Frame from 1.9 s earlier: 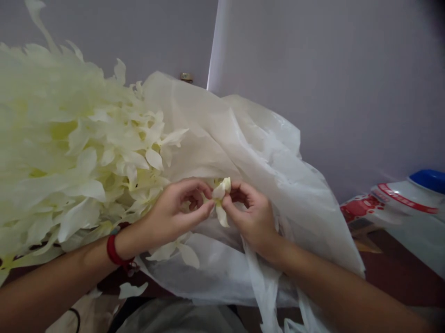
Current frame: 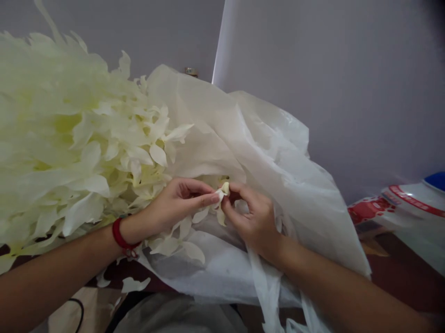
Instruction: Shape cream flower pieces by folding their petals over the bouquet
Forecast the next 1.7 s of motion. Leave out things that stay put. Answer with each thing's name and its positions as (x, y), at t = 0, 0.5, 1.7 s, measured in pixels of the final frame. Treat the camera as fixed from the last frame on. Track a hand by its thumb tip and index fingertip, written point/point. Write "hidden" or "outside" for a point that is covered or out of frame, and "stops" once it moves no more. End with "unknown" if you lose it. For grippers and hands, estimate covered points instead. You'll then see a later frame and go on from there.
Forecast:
left hand: (227, 199)/(222, 202) (225, 202)/(213, 212) (220, 188)/(217, 186)
right hand: (222, 196)/(217, 195) (226, 195)/(218, 198) (216, 189)/(209, 185)

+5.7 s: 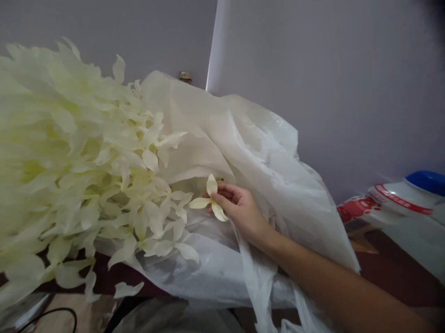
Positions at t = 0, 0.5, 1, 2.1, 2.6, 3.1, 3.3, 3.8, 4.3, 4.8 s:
cream three-petal flower piece: (211, 199) (210, 201) (210, 200) (213, 245) (215, 244) (215, 243) (216, 239) (218, 238) (222, 239) (228, 240)
right hand: (205, 192)/(206, 192) (205, 193)/(205, 194) (206, 192)/(205, 192) (217, 241)/(204, 222) (218, 238)/(209, 223) (216, 236)/(208, 226) (219, 238)/(208, 230) (224, 243)/(213, 235) (227, 234)/(217, 228) (233, 232)/(227, 223)

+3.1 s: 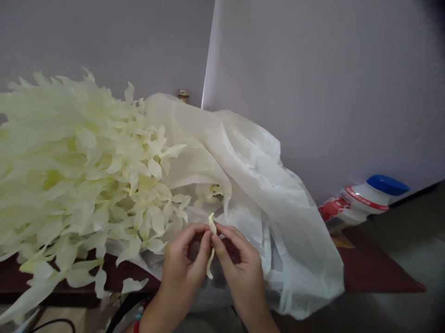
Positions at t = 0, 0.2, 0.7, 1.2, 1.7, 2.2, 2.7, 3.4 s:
cream three-petal flower piece: (212, 240) (213, 237) (215, 236) (219, 237) (224, 238) (226, 234) (224, 229) (226, 230)
left hand: (211, 235)/(217, 236) (213, 236)/(219, 238) (209, 243)/(215, 252) (209, 240)/(214, 245) (205, 238)/(217, 233) (202, 235)/(210, 224) (203, 229)/(209, 228) (202, 230)/(210, 236)
right hand: (213, 234)/(206, 225) (216, 236)/(206, 229) (220, 240)/(210, 234) (223, 233)/(214, 229) (228, 230)/(223, 224) (227, 229)/(224, 223) (224, 224)/(221, 217) (228, 226)/(226, 220)

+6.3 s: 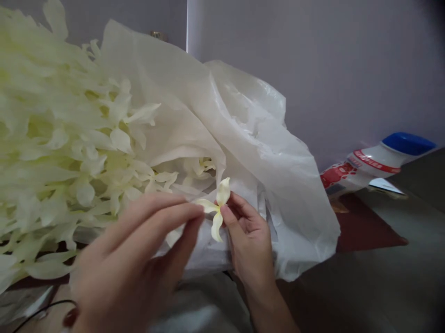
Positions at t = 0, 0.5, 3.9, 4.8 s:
cream three-petal flower piece: (218, 207) (216, 212) (215, 212) (214, 216)
right hand: (220, 203)/(223, 192) (216, 209)/(219, 196) (214, 207)/(213, 198) (210, 217)/(208, 206)

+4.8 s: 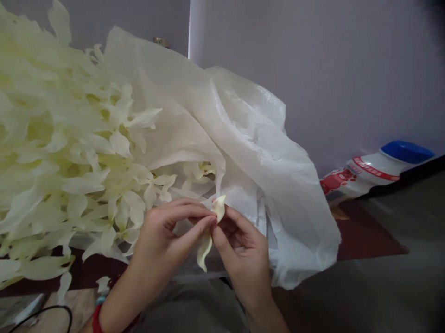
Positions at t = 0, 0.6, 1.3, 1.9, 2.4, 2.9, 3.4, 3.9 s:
left hand: (213, 219)/(221, 222) (213, 222)/(219, 226) (213, 221)/(218, 225) (212, 221)/(217, 225) (207, 221)/(212, 228) stops

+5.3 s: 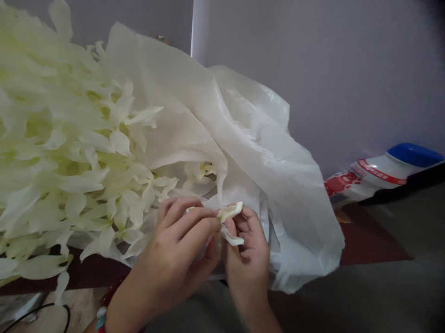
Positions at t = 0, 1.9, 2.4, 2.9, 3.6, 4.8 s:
cream three-petal flower piece: (227, 221) (214, 220) (210, 227) (212, 228) (214, 226) (216, 226)
right hand: (225, 217)/(226, 210) (216, 218)/(216, 217) (215, 223)/(240, 192) (210, 221)/(227, 189) (207, 226)/(211, 201) (215, 214)/(205, 214)

